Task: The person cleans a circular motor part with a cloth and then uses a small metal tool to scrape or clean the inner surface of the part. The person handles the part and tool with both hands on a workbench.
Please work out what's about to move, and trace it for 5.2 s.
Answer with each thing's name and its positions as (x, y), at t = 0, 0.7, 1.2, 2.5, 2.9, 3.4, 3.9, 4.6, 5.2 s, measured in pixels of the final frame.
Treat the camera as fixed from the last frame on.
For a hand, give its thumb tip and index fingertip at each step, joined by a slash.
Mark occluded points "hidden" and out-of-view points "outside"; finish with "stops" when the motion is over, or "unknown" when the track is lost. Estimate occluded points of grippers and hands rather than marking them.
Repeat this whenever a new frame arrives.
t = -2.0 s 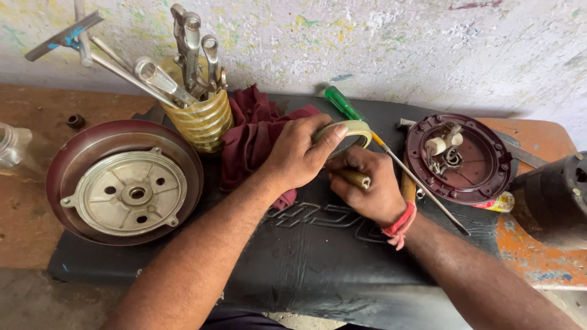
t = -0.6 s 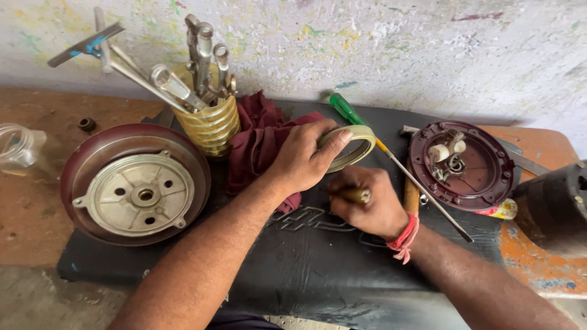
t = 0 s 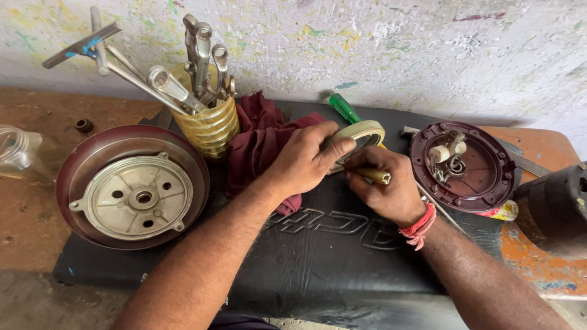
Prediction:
small brass-coloured scraping tool: (370, 173) (360, 183) (361, 180) (358, 179) (367, 174) (364, 178) (363, 185) (364, 178) (364, 180)
left hand: (354, 141)/(340, 147) (345, 129)/(337, 143) stops
right hand: (351, 177)/(351, 166) (341, 185)/(339, 173) (344, 184)/(340, 174) stops

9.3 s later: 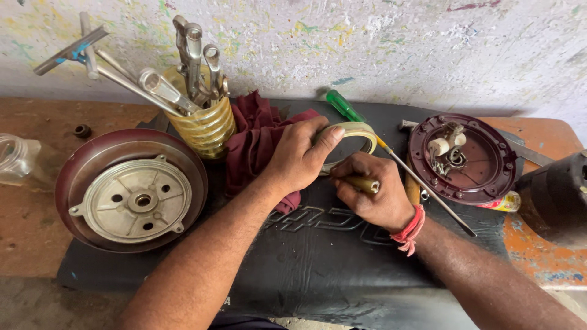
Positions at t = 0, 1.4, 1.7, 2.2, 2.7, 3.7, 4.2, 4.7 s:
small brass-coloured scraping tool: (360, 182) (357, 182) (357, 178) (381, 166) (361, 178) (358, 179) (359, 181) (354, 179)
left hand: (341, 128)/(324, 144) (339, 130)/(325, 144) (340, 127)/(323, 143) (334, 135)/(334, 129) (339, 131)/(337, 131) (343, 131)/(327, 147) stops
right hand: (341, 185)/(337, 176) (338, 186)/(334, 177) (339, 182)/(337, 174) (363, 170)/(358, 161) (343, 182)/(342, 173) (341, 183)/(337, 172) stops

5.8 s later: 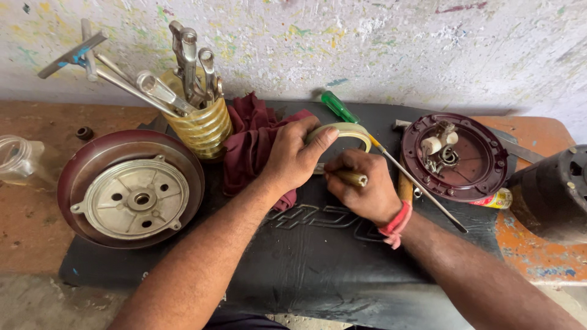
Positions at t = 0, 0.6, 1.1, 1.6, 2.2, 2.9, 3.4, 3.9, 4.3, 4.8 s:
left hand: (334, 130)/(315, 146) (333, 129)/(315, 143) (328, 126)/(326, 138) stops

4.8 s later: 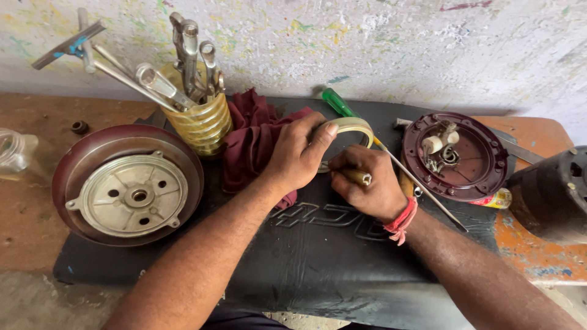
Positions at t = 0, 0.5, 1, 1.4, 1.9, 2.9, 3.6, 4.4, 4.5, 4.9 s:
small brass-coloured scraping tool: (354, 175) (374, 169) (369, 173) (368, 175) (361, 176) (367, 182) (363, 180) stops
left hand: (337, 126)/(330, 135) (338, 128)/(334, 138) (338, 127)/(329, 150) stops
right hand: (338, 181)/(337, 169) (356, 176)/(351, 166) (351, 181)/(345, 173) (349, 180)/(345, 170) (346, 179)/(340, 167) (348, 186)/(344, 178) (347, 184)/(343, 175) (345, 182)/(341, 172) (346, 185)/(341, 176) (343, 181)/(340, 173)

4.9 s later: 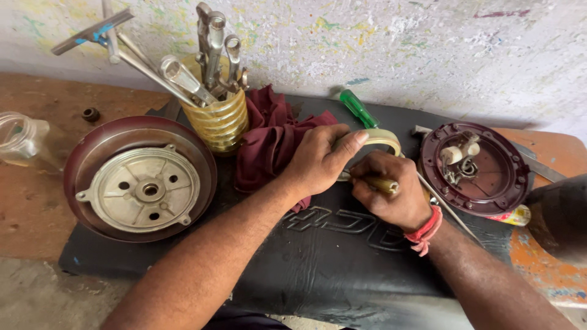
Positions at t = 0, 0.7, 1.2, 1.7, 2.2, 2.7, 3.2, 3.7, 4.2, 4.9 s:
small brass-coloured scraping tool: (379, 183) (408, 180) (378, 183) (377, 178) (375, 179) (375, 180) (373, 180) (375, 177) stops
left hand: (364, 137)/(347, 155) (357, 135)/(354, 147) (359, 132)/(348, 156) (359, 131)/(338, 150) (342, 116)/(333, 151) stops
right hand: (360, 184)/(356, 176) (389, 190)/(383, 179) (361, 189)/(356, 177) (359, 180)/(354, 167) (356, 181)/(352, 168) (356, 180)/(351, 169) (356, 181)/(351, 170) (355, 181)/(352, 170) (354, 180)/(351, 168) (354, 176)/(351, 165)

